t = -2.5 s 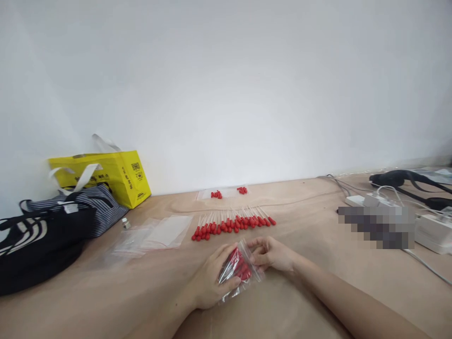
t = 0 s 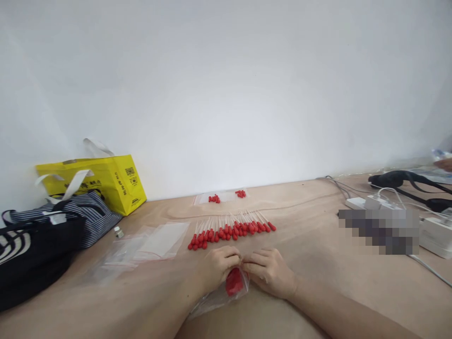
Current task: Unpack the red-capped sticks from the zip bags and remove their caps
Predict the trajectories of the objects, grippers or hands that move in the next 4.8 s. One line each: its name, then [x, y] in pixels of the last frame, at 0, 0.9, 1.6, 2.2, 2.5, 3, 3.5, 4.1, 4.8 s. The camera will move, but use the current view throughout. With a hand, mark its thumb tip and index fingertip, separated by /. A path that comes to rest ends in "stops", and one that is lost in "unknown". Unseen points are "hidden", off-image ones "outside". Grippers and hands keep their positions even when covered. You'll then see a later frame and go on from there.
clear zip bag: [223, 291] [227, 290] [232, 272] [232, 272] [235, 273] stops
bunch of red-capped sticks: [234, 282] [233, 279] [236, 268] [238, 268] [246, 271] [261, 270] [288, 225] [269, 217] [269, 223]
left hand: [239, 263]/[240, 272] [222, 279]/[231, 255] [228, 285]/[232, 254] [228, 286]/[233, 256] [227, 286]/[233, 258] [229, 286]/[238, 260] unknown
right hand: [245, 269]/[242, 273] [255, 276]/[245, 278] [242, 282]/[244, 270] [245, 281]/[245, 268] [249, 283]/[248, 267] [265, 279]/[260, 267] [289, 229]/[287, 225] [267, 217]/[268, 215] [273, 214]/[271, 223]

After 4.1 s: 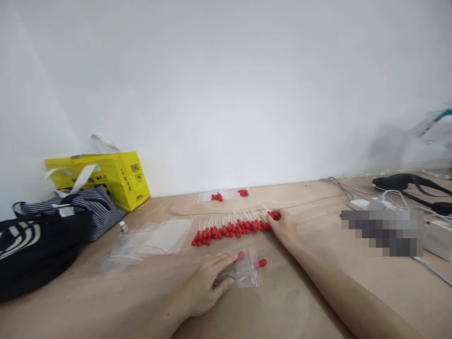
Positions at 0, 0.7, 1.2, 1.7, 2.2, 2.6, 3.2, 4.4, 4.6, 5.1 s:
clear zip bag: [241, 270] [241, 271] [240, 270] [241, 269] [241, 268] [241, 268] [240, 267] [230, 263] [230, 266] [226, 268]
red-capped stick: [261, 264] [261, 264] [261, 264] [262, 258] [277, 220] [273, 224] [276, 225] hidden hidden hidden
red-capped stick: [240, 256] [239, 256] [239, 256] [238, 256] [237, 256] [238, 255] [240, 255] [248, 214] [241, 224] hidden
left hand: [230, 282]/[238, 256] [230, 281]/[239, 256] [231, 282]/[237, 255] [231, 282]/[234, 256] [230, 281]/[236, 256] [230, 280]/[234, 255] [231, 283]/[238, 258] [222, 266]/[220, 253] [215, 259]/[215, 253] [208, 276]/[208, 267]
right hand: [270, 216]/[271, 213] [276, 213]/[274, 222] [274, 217]/[273, 222] [265, 261]/[267, 260] [278, 214]/[280, 220] [267, 225]/[267, 227] [245, 265]/[243, 259] [247, 217]/[252, 220] [236, 226]/[242, 228] [262, 243]/[268, 252]

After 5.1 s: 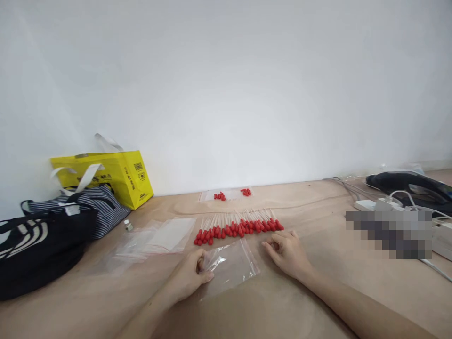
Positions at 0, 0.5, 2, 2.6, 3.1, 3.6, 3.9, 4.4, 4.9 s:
clear zip bag: [230, 267] [145, 239] [172, 236] stops
red cap: hidden hidden hidden [222, 248] [233, 251] [235, 255] [236, 258] [237, 260] [223, 252]
clear stick: hidden hidden hidden [233, 233] [242, 249] [243, 254] [243, 257] [244, 260] [254, 241]
left hand: [211, 275]/[211, 266] [156, 241]/[141, 231] [243, 289]/[247, 259] [230, 248]/[233, 242] [234, 254]/[240, 247] [233, 256]/[238, 256] [231, 259]/[237, 261] [229, 259]/[237, 265] [221, 251]/[225, 252]
right hand: [266, 243]/[272, 252] [262, 247]/[267, 255] [257, 227]/[256, 226] [245, 260]/[241, 255] [242, 251]/[237, 249] [244, 253]/[245, 258] [246, 257]/[247, 262] [246, 259]/[249, 265] [261, 245]/[254, 244]

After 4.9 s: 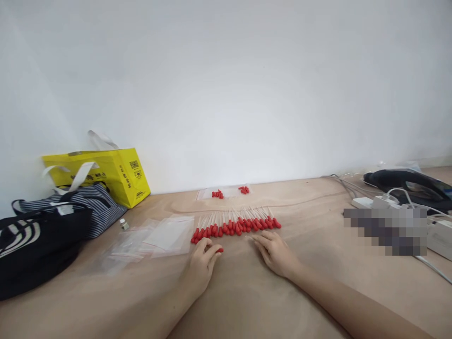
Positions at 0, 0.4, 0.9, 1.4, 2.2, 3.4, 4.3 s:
red cap: [220, 250] [212, 248] [208, 246] hidden hidden [211, 247] [211, 247]
clear stick: [251, 239] [249, 243] [248, 244] [245, 249] stops
red cap: hidden hidden hidden hidden [225, 254] [209, 254] [230, 247]
clear stick: hidden hidden hidden hidden [240, 246] [260, 244] [248, 247]
left hand: [218, 250]/[222, 250] [215, 247]/[214, 242] [210, 246]/[210, 242] [214, 229]/[211, 230] [221, 258]/[221, 259] [212, 254]/[217, 256] [217, 244]/[211, 243]
right hand: [258, 243]/[251, 242] [256, 243]/[247, 242] [250, 251]/[245, 252] [257, 245]/[252, 247] [249, 253]/[242, 240] [262, 246]/[258, 249] [251, 246]/[243, 245]

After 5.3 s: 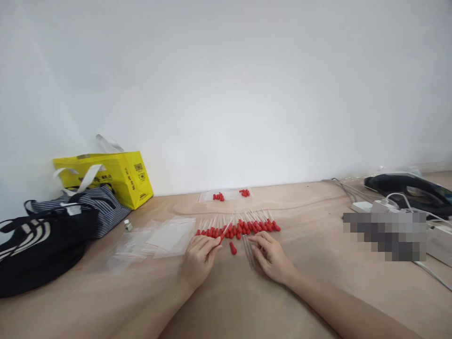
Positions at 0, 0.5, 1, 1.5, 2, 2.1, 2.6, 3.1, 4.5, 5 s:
red cap: [220, 239] [235, 260] [236, 264] [218, 251] [220, 247] [220, 247] [224, 247] stops
clear stick: [228, 226] [242, 256] [241, 261] [254, 245] [248, 247] stops
red cap: hidden hidden hidden hidden hidden hidden [263, 228] [241, 240] [234, 265] [222, 259]
clear stick: hidden hidden hidden hidden hidden hidden [258, 218] [232, 229] [243, 264] [254, 254]
left hand: [220, 245]/[223, 244] [229, 264]/[233, 266] [234, 263]/[236, 265] [214, 253]/[218, 249] [230, 250]/[219, 250] [230, 250]/[220, 249] [230, 256]/[225, 248] [233, 244]/[235, 237] [232, 263]/[230, 271] [221, 259]/[224, 264]
right hand: [255, 247]/[246, 242] [244, 258]/[238, 255] [246, 260]/[243, 264] [260, 247]/[257, 250] [254, 247]/[247, 247] [250, 251]/[244, 247] [258, 227]/[259, 226] [245, 245]/[243, 243] [247, 260]/[248, 264] [253, 254]/[252, 257]

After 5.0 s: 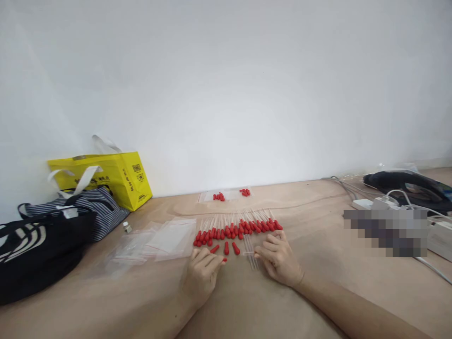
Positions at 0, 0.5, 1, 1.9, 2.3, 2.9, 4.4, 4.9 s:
red cap: [225, 260] [219, 246] stops
red cap: hidden hidden hidden [233, 244] [227, 251] [239, 259] [199, 242] hidden
clear stick: hidden hidden hidden [233, 231] [243, 236] [246, 259] [256, 248] [252, 249]
left hand: [224, 260]/[227, 265] [219, 249]/[222, 238] [221, 249]/[222, 246] [234, 250]/[238, 253] [233, 252]/[233, 251] [236, 258]/[240, 259] [206, 240]/[202, 241] [214, 231]/[210, 234]
right hand: [256, 254]/[255, 258] [264, 247]/[253, 241] [252, 248]/[247, 244] [241, 254]/[239, 254] [244, 251]/[238, 242] [250, 256]/[243, 259] [259, 246]/[251, 243] [256, 251]/[247, 245]

